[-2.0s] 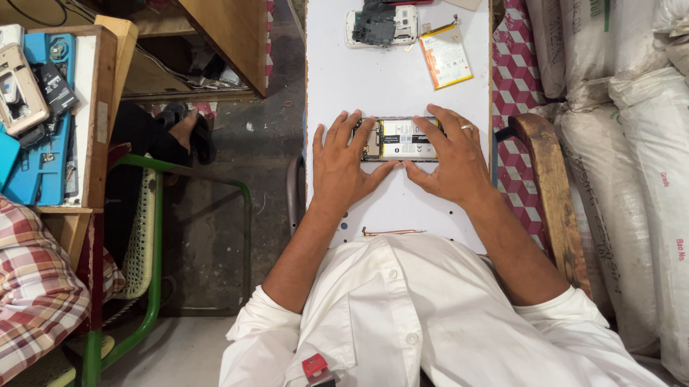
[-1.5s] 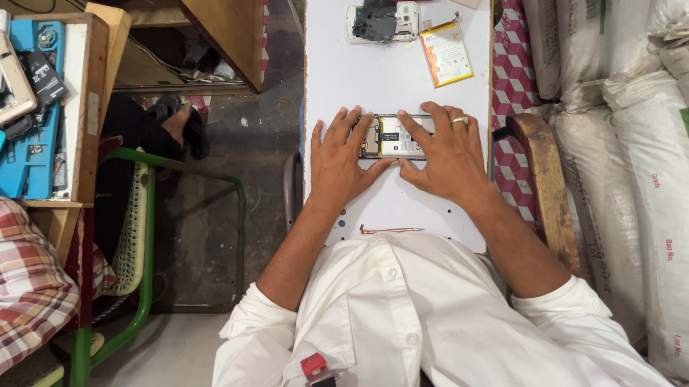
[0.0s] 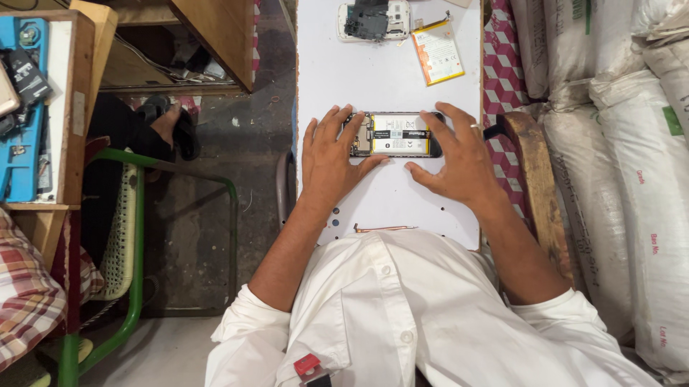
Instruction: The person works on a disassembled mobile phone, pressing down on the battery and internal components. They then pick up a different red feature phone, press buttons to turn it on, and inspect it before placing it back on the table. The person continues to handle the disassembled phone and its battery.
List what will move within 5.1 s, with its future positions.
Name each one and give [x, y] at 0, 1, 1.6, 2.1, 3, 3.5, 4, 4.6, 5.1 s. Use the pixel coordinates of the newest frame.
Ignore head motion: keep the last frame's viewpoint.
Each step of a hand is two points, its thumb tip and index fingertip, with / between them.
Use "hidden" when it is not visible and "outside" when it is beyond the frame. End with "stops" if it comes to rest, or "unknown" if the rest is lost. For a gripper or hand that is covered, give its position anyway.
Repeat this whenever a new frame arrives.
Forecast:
left hand: [386, 163]/[360, 116] [386, 164]/[361, 117] [387, 165]/[361, 117] [386, 164]/[362, 118] [386, 163]/[369, 115] stops
right hand: [409, 168]/[423, 114] [408, 163]/[431, 112] [406, 163]/[410, 115] [392, 162]/[384, 111] [390, 162]/[382, 113] [424, 148]/[423, 116] [433, 117]/[432, 109] [422, 117]/[423, 110] [400, 114]/[398, 108]

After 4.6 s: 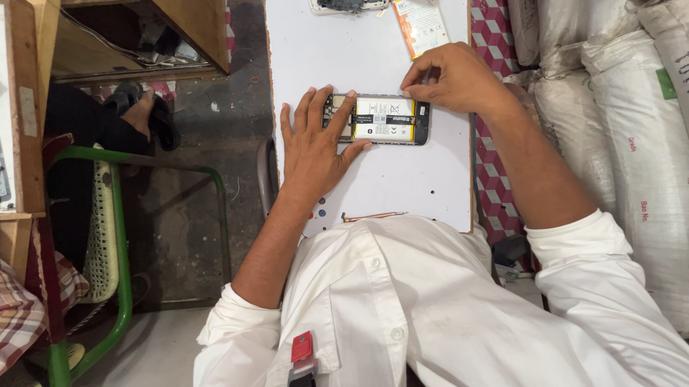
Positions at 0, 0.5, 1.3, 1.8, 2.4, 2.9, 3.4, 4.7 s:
right hand: [406, 95]/[406, 88] [381, 93]/[380, 87] [405, 95]/[406, 91] [406, 92]/[405, 88] [404, 92]/[403, 88] [390, 92]/[387, 88] [385, 91]/[385, 88] [361, 91]/[362, 87]

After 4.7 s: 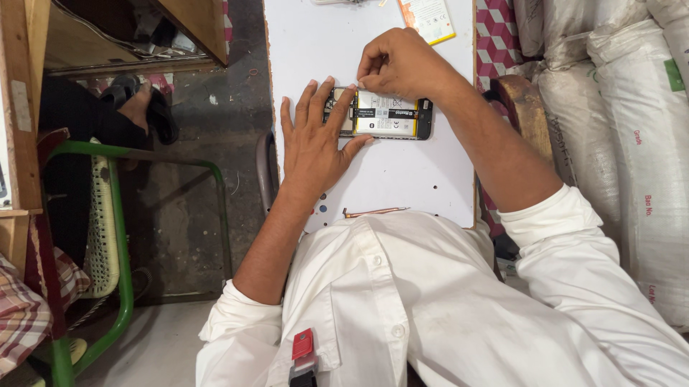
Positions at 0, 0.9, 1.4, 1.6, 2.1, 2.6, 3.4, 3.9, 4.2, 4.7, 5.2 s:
disassembled smartphone: [379, 114] [379, 116] [378, 119] [377, 121] [371, 119] [375, 117] [379, 116] [377, 114] [375, 117] [377, 120] [382, 131]
left hand: [374, 142]/[351, 90] [374, 143]/[344, 90] [372, 142]/[346, 89] [371, 145]/[344, 91] [370, 144]/[345, 90] [371, 145]/[346, 90] [370, 144]/[337, 91] [371, 144]/[334, 90] [370, 144]/[333, 91] [369, 150]/[339, 99] [370, 157]/[350, 102]
right hand: [364, 84]/[364, 80] [361, 87]/[362, 82] [359, 87]/[362, 83] [357, 91]/[363, 87] [374, 149]/[377, 111] [386, 148]/[379, 111] [387, 147]/[384, 112] [362, 69]/[384, 6] [388, 92]/[390, 76] [405, 86]/[419, 74] [401, 78]/[401, 74]

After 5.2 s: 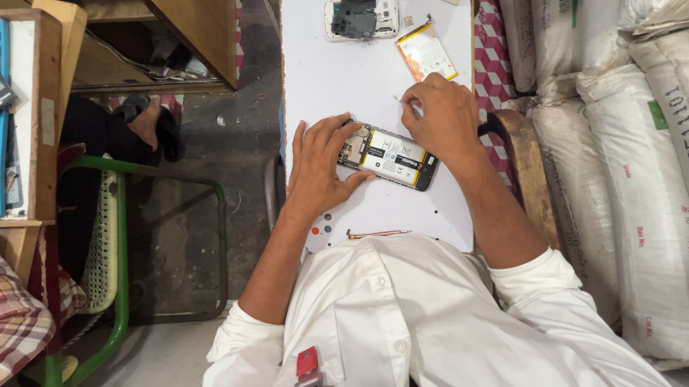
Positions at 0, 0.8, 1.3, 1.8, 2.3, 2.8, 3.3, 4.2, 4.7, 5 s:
disassembled smartphone: [388, 156] [392, 155] [390, 154] [390, 153] [384, 141] [354, 125] stops
red and black feature phone: hidden outside outside outside [434, 98] [399, 123] [386, 120] [382, 113] stops
left hand: [374, 180]/[358, 127] [377, 179]/[358, 127] [376, 178]/[358, 125] [374, 176]/[356, 122] [359, 164]/[353, 110] [397, 152]/[388, 128] [375, 142]/[368, 111] [376, 151]/[360, 104] [371, 150]/[371, 124] [374, 151]/[372, 123]
right hand: [406, 107]/[406, 103] outside outside outside [465, 83]/[437, 90] [427, 121]/[422, 116] [405, 134]/[402, 133] [399, 137]/[395, 126] [388, 147]/[387, 126] [386, 149]/[384, 131]

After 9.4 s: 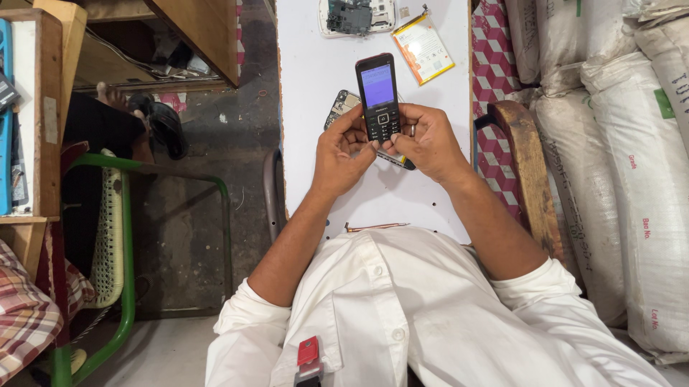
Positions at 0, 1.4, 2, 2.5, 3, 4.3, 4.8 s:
red and black feature phone: [379, 98] [384, 101] [374, 137] [382, 144] [382, 144] [335, 169] [383, 195]
left hand: [375, 144]/[364, 102] [379, 150]/[371, 106] [341, 129]/[369, 106] [344, 128]/[374, 126] [350, 134]/[359, 124] [355, 172]/[354, 143] [388, 203]/[404, 179]
right hand: [392, 136]/[379, 114] [399, 127]/[386, 119] [416, 146]/[384, 132] [414, 144]/[385, 132] [417, 143]/[383, 131] [428, 101]/[423, 84] [424, 106]/[417, 98]

